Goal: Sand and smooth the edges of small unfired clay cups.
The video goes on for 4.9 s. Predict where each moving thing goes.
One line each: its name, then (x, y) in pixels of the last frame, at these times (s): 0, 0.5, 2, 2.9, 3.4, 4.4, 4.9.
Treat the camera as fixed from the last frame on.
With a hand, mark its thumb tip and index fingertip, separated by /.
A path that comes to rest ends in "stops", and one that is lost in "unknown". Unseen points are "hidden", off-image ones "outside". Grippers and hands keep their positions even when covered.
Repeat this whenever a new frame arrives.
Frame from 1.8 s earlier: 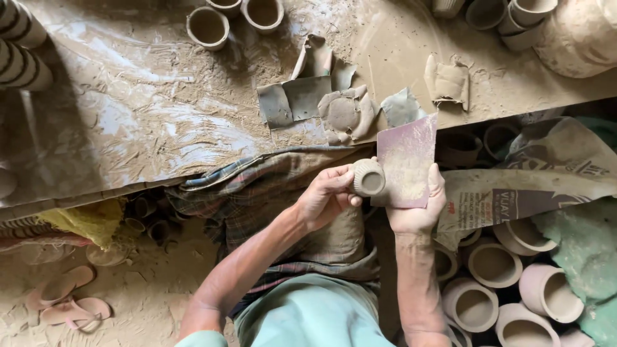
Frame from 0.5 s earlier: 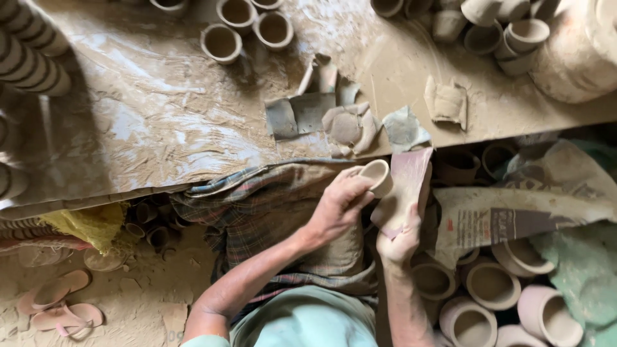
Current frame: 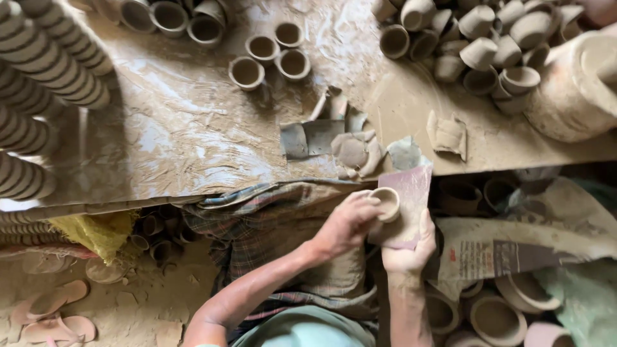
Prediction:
small ribbed clay cup: (384, 204) (379, 207) (384, 205) (381, 210) (386, 227) (386, 215) (388, 213)
purple sandpaper sheet: (405, 205) (408, 207) (410, 204) (394, 198) (399, 213) (409, 188) (409, 196)
left hand: (378, 223)/(384, 211) (368, 212)/(378, 214) (378, 222)/(381, 212) (376, 223)/(384, 213) (381, 245)/(381, 233) (385, 256)/(392, 231) (376, 253)/(382, 235)
right hand: (430, 213)/(408, 191) (435, 214)/(415, 193) (462, 234)/(423, 191) (430, 207)/(407, 190) (490, 324)/(520, 193) outside/(529, 281) (468, 285)/(482, 210)

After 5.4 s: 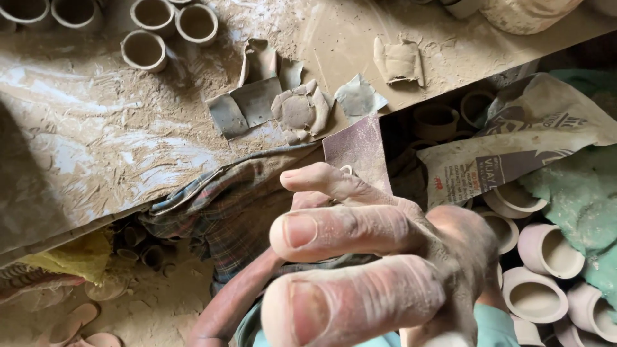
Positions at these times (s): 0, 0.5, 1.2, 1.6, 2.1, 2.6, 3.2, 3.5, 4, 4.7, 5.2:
small ribbed clay cup: (346, 171) (333, 182) (335, 185) (333, 181) (327, 168) (325, 151) (331, 174) (342, 168) (336, 154) (333, 129) (339, 153)
purple sandpaper sheet: (359, 157) (348, 164) (345, 159) (338, 162) (330, 144) (336, 155) (363, 138) (356, 153) (341, 132) (347, 108) (363, 105)
left hand: (344, 214)/(346, 196) (331, 200)/(335, 185) (327, 201)/(336, 187) (334, 204)/(337, 194) (329, 197)/(334, 180) (326, 181)/(331, 158) (319, 190)/(330, 185) (338, 182)/(341, 180) (341, 183)/(346, 167) (336, 161)/(343, 144) (334, 170)/(340, 154)
right hand: (449, 261)/(453, 121) (446, 245)/(443, 106) (378, 181)/(365, 152) (350, 210)/(361, 158) (368, 171)/(350, 137) (371, 182)/(349, 149) (406, 167)/(390, 142) (386, 192)/(381, 145) (368, 170)/(358, 138) (381, 144)/(357, 120) (391, 136)/(370, 113)

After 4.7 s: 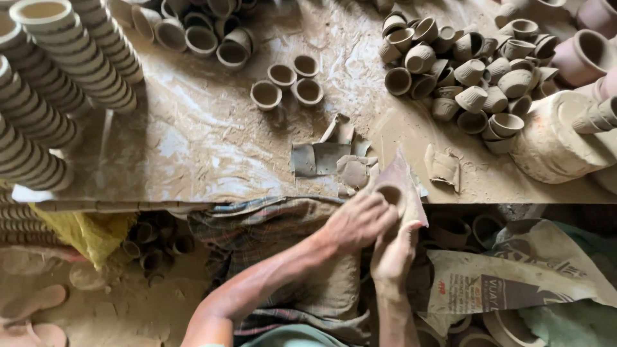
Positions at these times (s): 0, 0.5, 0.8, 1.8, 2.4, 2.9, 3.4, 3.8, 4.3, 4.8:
small ribbed clay cup: (389, 199) (390, 219) (382, 215) (388, 200) (379, 199) (386, 198) (376, 200) (384, 206) (372, 207) (372, 207)
purple sandpaper sheet: (402, 188) (414, 190) (417, 194) (407, 197) (396, 194) (399, 182) (399, 195) (399, 186) (408, 196) (403, 207)
left hand: (384, 225)/(395, 213) (380, 231)/(391, 220) (372, 219)/(380, 216) (387, 219)/(392, 206) (378, 209)/(384, 203) (387, 215)/(393, 208) (369, 207)/(377, 193) (383, 218)/(391, 218) (365, 214)/(374, 209) (356, 201)/(374, 200)
right hand: (425, 223)/(405, 200) (434, 220)/(416, 198) (433, 234)/(424, 204) (406, 239)/(399, 207) (393, 239)/(404, 200) (408, 218)/(408, 185) (420, 220)/(403, 201) (404, 221)/(405, 186) (442, 220)/(417, 195) (422, 232)/(414, 213)

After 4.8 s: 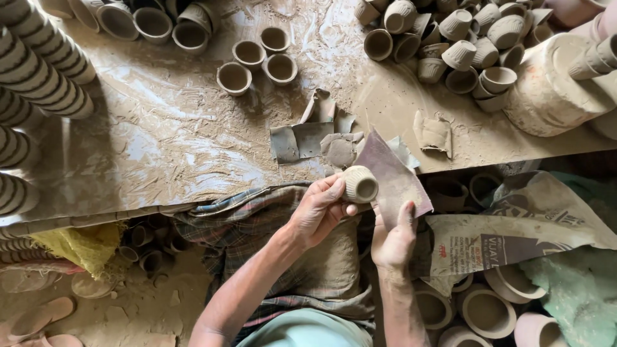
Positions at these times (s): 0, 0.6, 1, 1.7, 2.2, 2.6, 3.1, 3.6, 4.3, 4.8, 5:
small ribbed clay cup: (360, 184) (379, 199) (377, 182) (377, 202) (347, 188) (368, 200) (368, 198) (360, 196) (367, 201) (364, 187) (373, 200)
purple sandpaper sheet: (393, 179) (384, 171) (368, 171) (390, 173) (392, 190) (384, 188) (387, 195) (382, 196) (385, 195) (381, 183) (389, 187)
left hand: (341, 179)/(361, 176) (373, 221)/(385, 209) (375, 200)/(384, 183) (364, 227)/(383, 211) (331, 182)/(348, 179) (365, 220)/(374, 205) (353, 209)/(368, 202) (352, 206)/(361, 195) (357, 208)/(369, 197) (366, 213)/(370, 199) (373, 229)/(380, 216)
right hand: (414, 204)/(405, 184) (417, 197)/(374, 179) (408, 203)/(382, 181) (428, 197)/(382, 181) (422, 216)/(407, 196) (418, 218)/(395, 195) (413, 222)/(394, 202) (406, 215)/(385, 198) (410, 220)/(399, 195) (384, 226)/(392, 186) (384, 223)/(390, 187)

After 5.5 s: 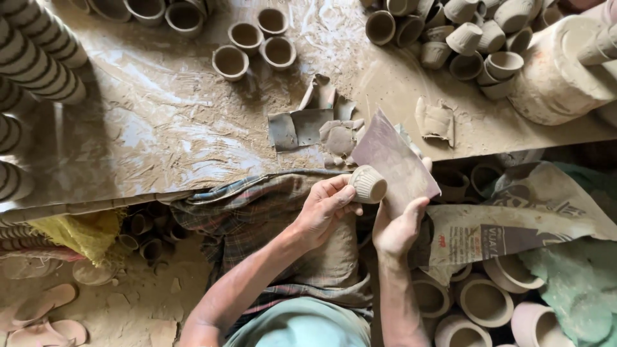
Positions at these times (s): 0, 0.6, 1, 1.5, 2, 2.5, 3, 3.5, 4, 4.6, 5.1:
small ribbed clay cup: (367, 184) (371, 179) (368, 174) (352, 186) (331, 212) (320, 229) (310, 228) (316, 232) (319, 236) (319, 241) (342, 224)
purple sandpaper sheet: (395, 163) (381, 162) (384, 157) (418, 166) (439, 146) (368, 106) (358, 112) stops
small pale green sandpaper scrap: (409, 141) (409, 141) (409, 141) (409, 141) (409, 141) (409, 141) (409, 141) (409, 141) (440, 137) (421, 171) (375, 213)
left hand: (352, 186)/(366, 180) (368, 197)/(372, 178) (368, 198)/(375, 181) (336, 182)/(352, 175) (332, 232)/(328, 216) (320, 248)/(318, 230) (310, 244)/(308, 227) (316, 249)/(315, 219) (320, 253)/(319, 224) (320, 261)/(319, 227) (337, 235)/(340, 201)
right hand: (431, 197)/(425, 165) (392, 209)/(397, 169) (399, 201)/(388, 183) (447, 198)/(434, 166) (468, 170)/(463, 148) (396, 107)/(410, 89) (416, 105)/(428, 88) (395, 155)/(419, 146) (457, 158)/(465, 166) (432, 181)/(440, 184) (394, 210)/(397, 210)

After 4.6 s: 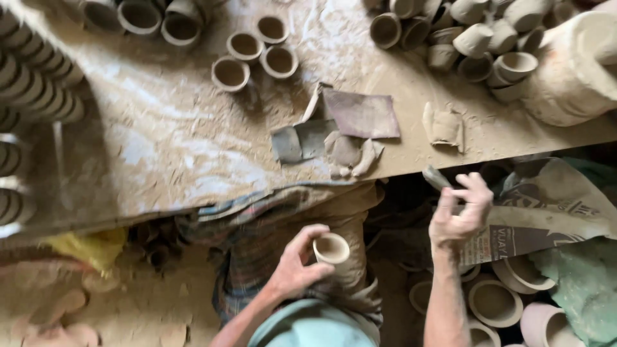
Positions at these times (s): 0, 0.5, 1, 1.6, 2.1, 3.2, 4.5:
small ribbed clay cup: (331, 251) (353, 237) (360, 221) (358, 224) (384, 239) (396, 232) (387, 237)
small pale green sandpaper scrap: (437, 179) (389, 222) (393, 231) (408, 234) (405, 239) (415, 229) (406, 242)
left hand: (333, 271)/(331, 235) (349, 251)/(351, 211) (350, 226)/(361, 203) (349, 228)/(361, 208) (388, 261)/(390, 220) (391, 260)/(403, 224) (382, 257)/(399, 227)
right hand: (449, 187)/(456, 189) (408, 216)/(411, 216) (432, 231)/(402, 204) (434, 211)/(419, 223) (396, 205)/(393, 219) (412, 193)/(403, 205) (390, 196)/(385, 212)

